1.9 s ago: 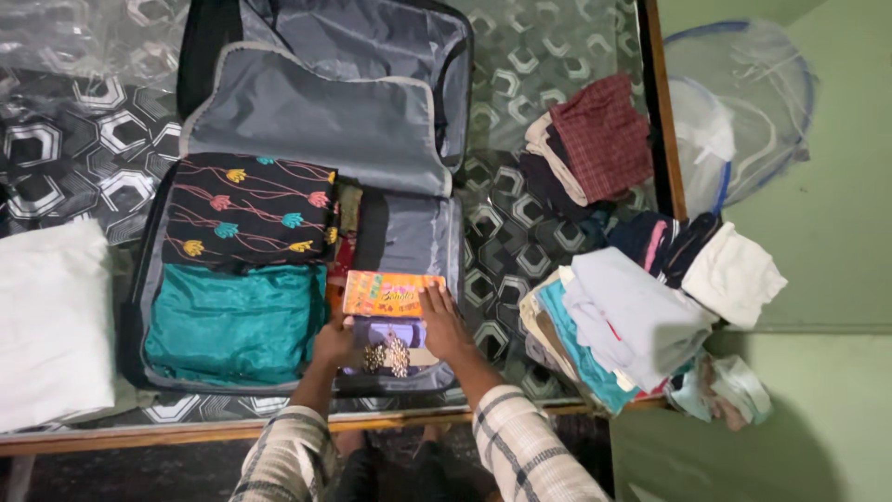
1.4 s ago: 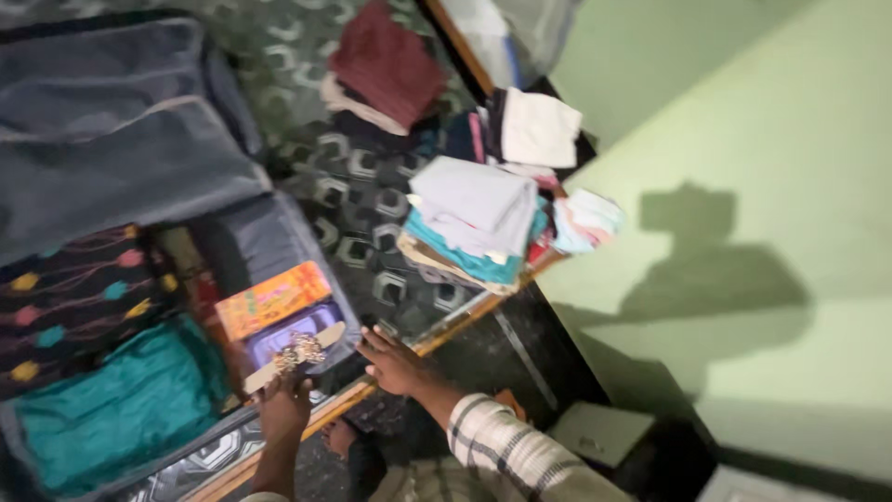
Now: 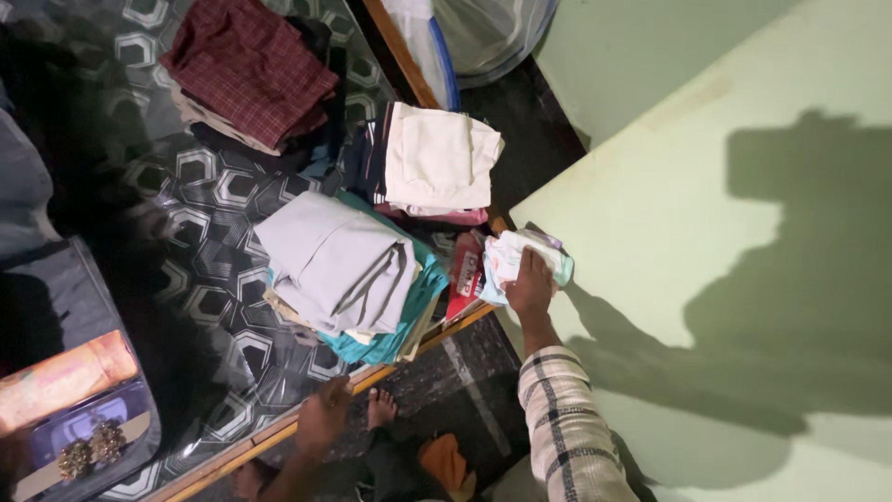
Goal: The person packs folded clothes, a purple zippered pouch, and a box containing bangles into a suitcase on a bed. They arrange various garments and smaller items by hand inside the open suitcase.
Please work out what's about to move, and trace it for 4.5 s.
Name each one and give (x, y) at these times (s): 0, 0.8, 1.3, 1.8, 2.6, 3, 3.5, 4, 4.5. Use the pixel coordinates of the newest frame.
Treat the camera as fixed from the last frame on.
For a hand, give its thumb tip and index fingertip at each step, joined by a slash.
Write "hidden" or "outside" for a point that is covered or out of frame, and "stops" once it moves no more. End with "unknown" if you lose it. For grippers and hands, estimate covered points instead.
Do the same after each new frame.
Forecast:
white and mint green cloth: (532, 258) (513, 248) (169, 416) outside (96, 473) outside outside (46, 497) (67, 400)
left hand: (349, 386)/(345, 376) (372, 354)/(372, 334) (212, 393)/(216, 347) outside/(38, 408) outside (44, 475)/(106, 425) (15, 472)/(57, 427) (37, 478)/(93, 437) (80, 410)/(53, 376)
right hand: (504, 284)/(528, 247) (528, 247)/(536, 231) (282, 368)/(265, 338) (202, 400)/(195, 375) (178, 398)/(171, 376) (141, 420)/(132, 401) (210, 396)/(222, 397) (137, 447)/(142, 418) (133, 368)/(132, 348)

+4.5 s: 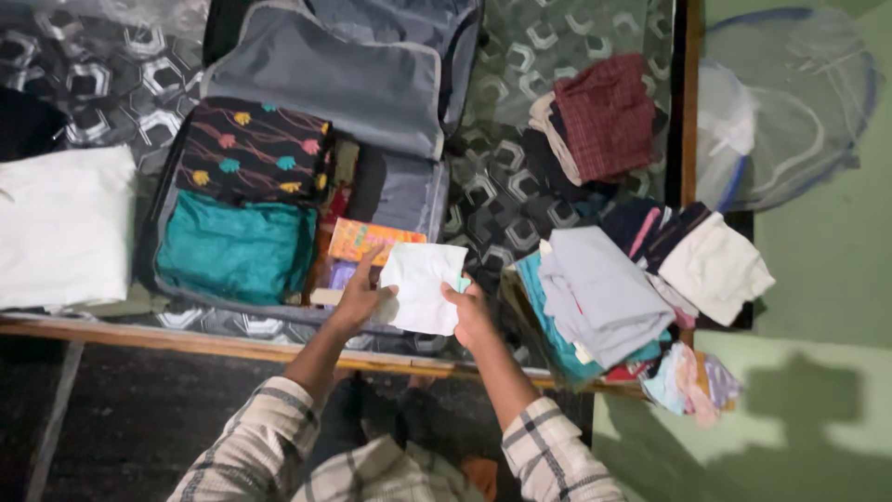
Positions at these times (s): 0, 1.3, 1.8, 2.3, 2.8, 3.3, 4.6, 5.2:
white and mint green cloth: (422, 287) (400, 215) (393, 208) stops
left hand: (396, 290)/(390, 255) (378, 233)/(382, 216) (380, 247)/(374, 221) (353, 326)/(346, 295) (321, 360)/(324, 331) (311, 364)/(323, 331) (317, 351)/(326, 332) (339, 273)/(327, 255)
right hand: (442, 287)/(443, 271) (406, 238)/(415, 209) (407, 261)/(411, 242) (403, 303)/(408, 276) (392, 298)/(374, 237) (374, 260)/(376, 224) (385, 247)/(379, 213) (402, 298)/(408, 244)

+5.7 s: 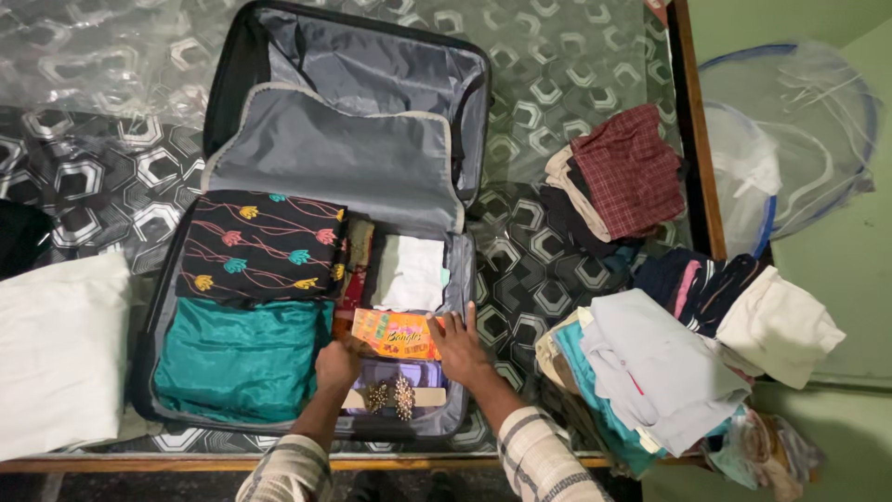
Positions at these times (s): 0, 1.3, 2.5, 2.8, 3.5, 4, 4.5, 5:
purple and white checked cloth: (797, 449) (797, 449) (797, 449) (792, 459) (796, 453) (808, 473) outside outside
left hand: (350, 344)/(347, 354) (392, 489)/(381, 468) (451, 476)/(438, 451) (482, 463)/(467, 443) (483, 454)/(472, 443) outside/(765, 471) (628, 472)/(630, 431) (546, 414)/(574, 408)
right hand: (445, 347)/(432, 314) (478, 456)/(479, 430) (725, 487)/(718, 483) (741, 457)/(749, 455) (758, 453)/(765, 446) (777, 456)/(765, 442) outside/(663, 454) outside/(629, 485)

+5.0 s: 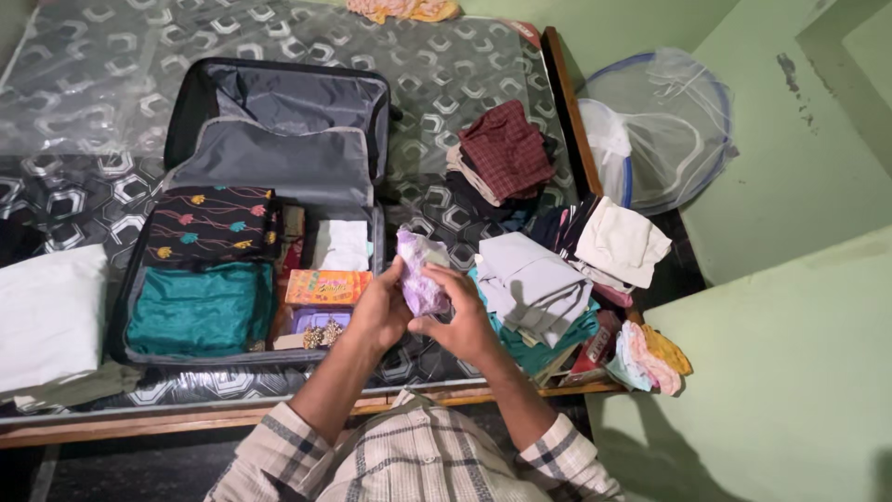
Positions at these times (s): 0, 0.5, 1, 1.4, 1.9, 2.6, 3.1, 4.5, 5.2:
purple and white checked cloth: (422, 275) (425, 279) (424, 283) (431, 279) (432, 287) (436, 294) (437, 282) (349, 252) (357, 249)
left hand: (395, 259)/(422, 260) (401, 263)/(419, 270) (408, 277)/(422, 277) (432, 298)/(429, 283) (382, 274)/(389, 268) (407, 293)/(409, 267) (452, 313)/(416, 264) (337, 268)/(338, 249) (347, 264)/(352, 261)
right hand: (414, 322)/(429, 271) (445, 281)/(429, 279) (439, 292)/(435, 286) (434, 295)/(439, 276) (476, 285)/(471, 277) (473, 276)/(448, 275) (463, 279)/(441, 277) (370, 262)/(368, 249) (377, 270)/(369, 248)

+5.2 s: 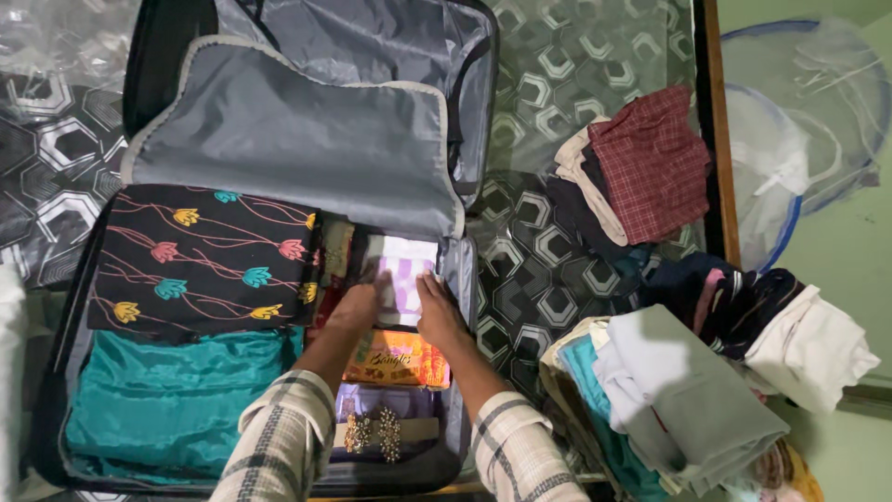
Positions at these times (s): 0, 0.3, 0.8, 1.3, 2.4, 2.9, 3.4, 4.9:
purple and white checked cloth: (404, 282) (403, 283) (403, 310) stops
small yellow garment: (800, 473) (800, 473) (800, 473) (800, 473) (749, 461) (767, 460) outside outside
left hand: (380, 288)/(384, 280) (374, 296)/(386, 272) (370, 392)/(353, 361) (379, 497)/(367, 453) (611, 486)/(608, 465) (637, 473)/(626, 454) (734, 501)/(705, 451) outside
right hand: (427, 312)/(418, 277) (417, 304)/(420, 277) (423, 390)/(430, 360) (474, 482)/(475, 451) (712, 457)/(730, 444) (767, 466)/(774, 463) outside outside

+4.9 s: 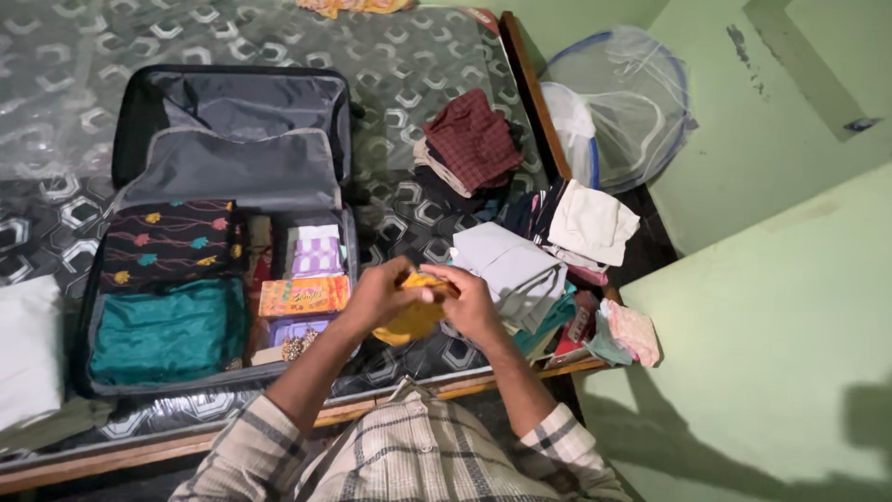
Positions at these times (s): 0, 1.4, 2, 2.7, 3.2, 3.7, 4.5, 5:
small yellow garment: (413, 312) (426, 294) (430, 284) (423, 293) (430, 281) (426, 272) (409, 285) (411, 276)
left hand: (430, 292)/(415, 277) (382, 295)/(377, 290) (391, 281)/(388, 272) (414, 279)/(416, 263) (417, 276)/(412, 261) (410, 274)/(414, 250) (400, 266)/(392, 241) (390, 240)/(393, 244)
right hand: (431, 292)/(425, 266) (452, 302)/(454, 288) (447, 280)/(462, 276) (433, 279)/(438, 270) (439, 259)/(446, 245) (439, 269)/(449, 230) (428, 294)/(430, 260) (454, 303)/(450, 267)

